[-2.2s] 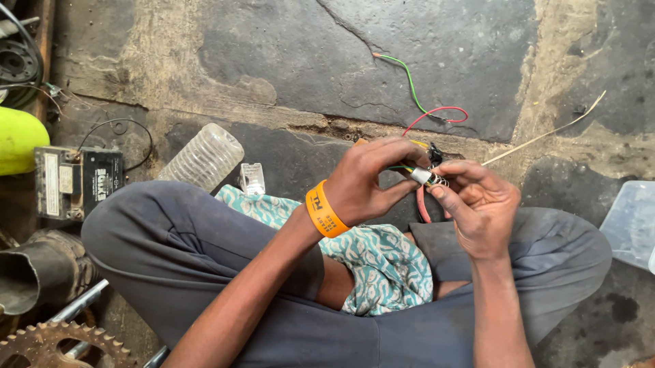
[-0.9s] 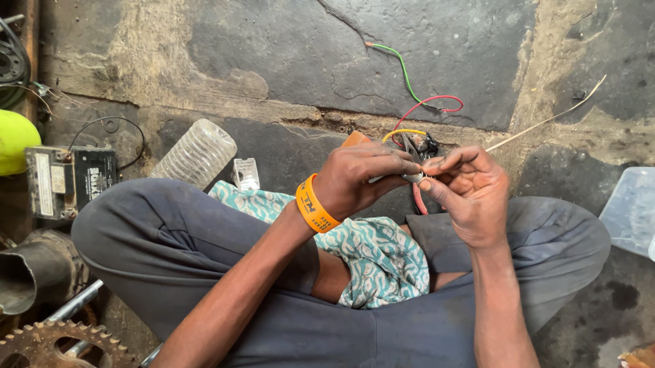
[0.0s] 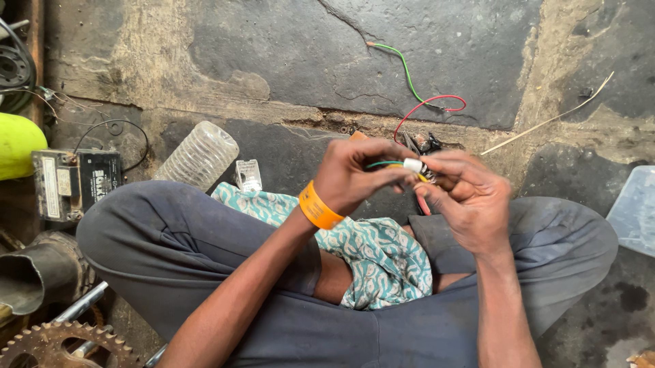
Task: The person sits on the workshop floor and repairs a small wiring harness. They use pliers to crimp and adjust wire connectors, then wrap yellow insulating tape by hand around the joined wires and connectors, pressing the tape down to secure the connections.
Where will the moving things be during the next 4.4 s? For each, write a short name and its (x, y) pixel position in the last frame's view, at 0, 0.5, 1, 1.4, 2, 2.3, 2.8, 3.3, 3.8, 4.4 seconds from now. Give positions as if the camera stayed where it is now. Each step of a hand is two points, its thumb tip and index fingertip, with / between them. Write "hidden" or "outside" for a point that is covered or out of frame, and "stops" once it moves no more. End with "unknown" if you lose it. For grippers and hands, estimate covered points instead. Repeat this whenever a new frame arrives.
yellow and green wire harness with metal spring: (424, 173) (428, 169) (430, 169) (431, 168) (429, 161) (426, 152) (424, 140) (440, 131) (467, 127) (409, 147)
small white plastic connector sleeve: (412, 165) (415, 163) (414, 165) (411, 161) (402, 150) (391, 142) (349, 155) hidden hidden hidden
left hand: (412, 170)/(421, 158) (410, 170)/(418, 156) (411, 174)/(420, 155) (412, 172)/(415, 155) (400, 157)/(400, 139) (394, 149)/(394, 133) (357, 161)/(347, 149) (366, 162)/(359, 157) (309, 134)/(308, 123) (397, 150)/(402, 142)
right hand: (423, 188)/(426, 161) (428, 179)/(441, 150) (435, 180)/(435, 154) (435, 181)/(439, 153) (435, 173)/(438, 148) (443, 167)/(445, 147) (468, 152)/(465, 136) (492, 133)/(486, 122) (505, 132)/(503, 118) (413, 156)/(421, 132)

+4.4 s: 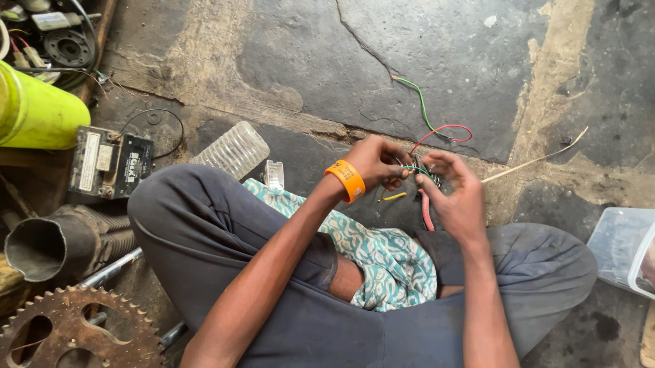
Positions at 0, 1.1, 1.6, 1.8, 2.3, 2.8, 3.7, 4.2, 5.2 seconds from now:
yellow and green wire harness with metal spring: (418, 172) (427, 157) (428, 161) (429, 168) (432, 172) (431, 171) (426, 172) (424, 164) (408, 151)
left hand: (406, 173)/(410, 168) (401, 166)/(409, 151) (404, 174)/(408, 160) (407, 176)/(415, 165) (409, 171)/(417, 172) (413, 174)/(422, 173) (412, 173)/(418, 172) (412, 164)/(417, 156) (404, 156)/(404, 144)
right hand: (421, 179)/(430, 159) (447, 167)/(450, 158) (448, 165)/(454, 157) (444, 165)/(450, 157) (446, 164)/(451, 158) (450, 163)/(455, 157) (436, 171)/(440, 165) (430, 173)/(441, 158) (393, 205)/(388, 209)

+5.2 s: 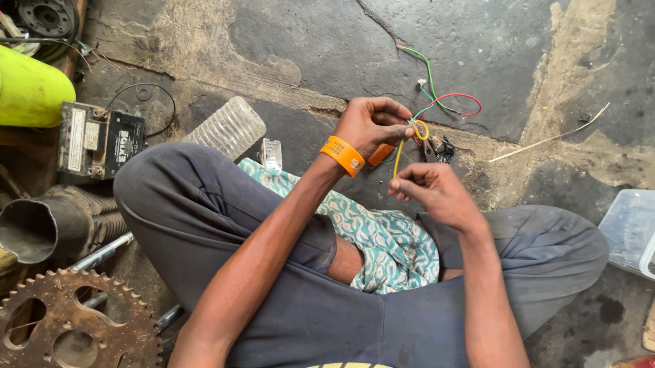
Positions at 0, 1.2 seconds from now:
yellow and green wire harness with metal spring: (413, 128) (399, 132)
left hand: (409, 132)/(409, 120) (396, 115)/(402, 101)
right hand: (396, 184)/(391, 188) (405, 244)/(400, 249)

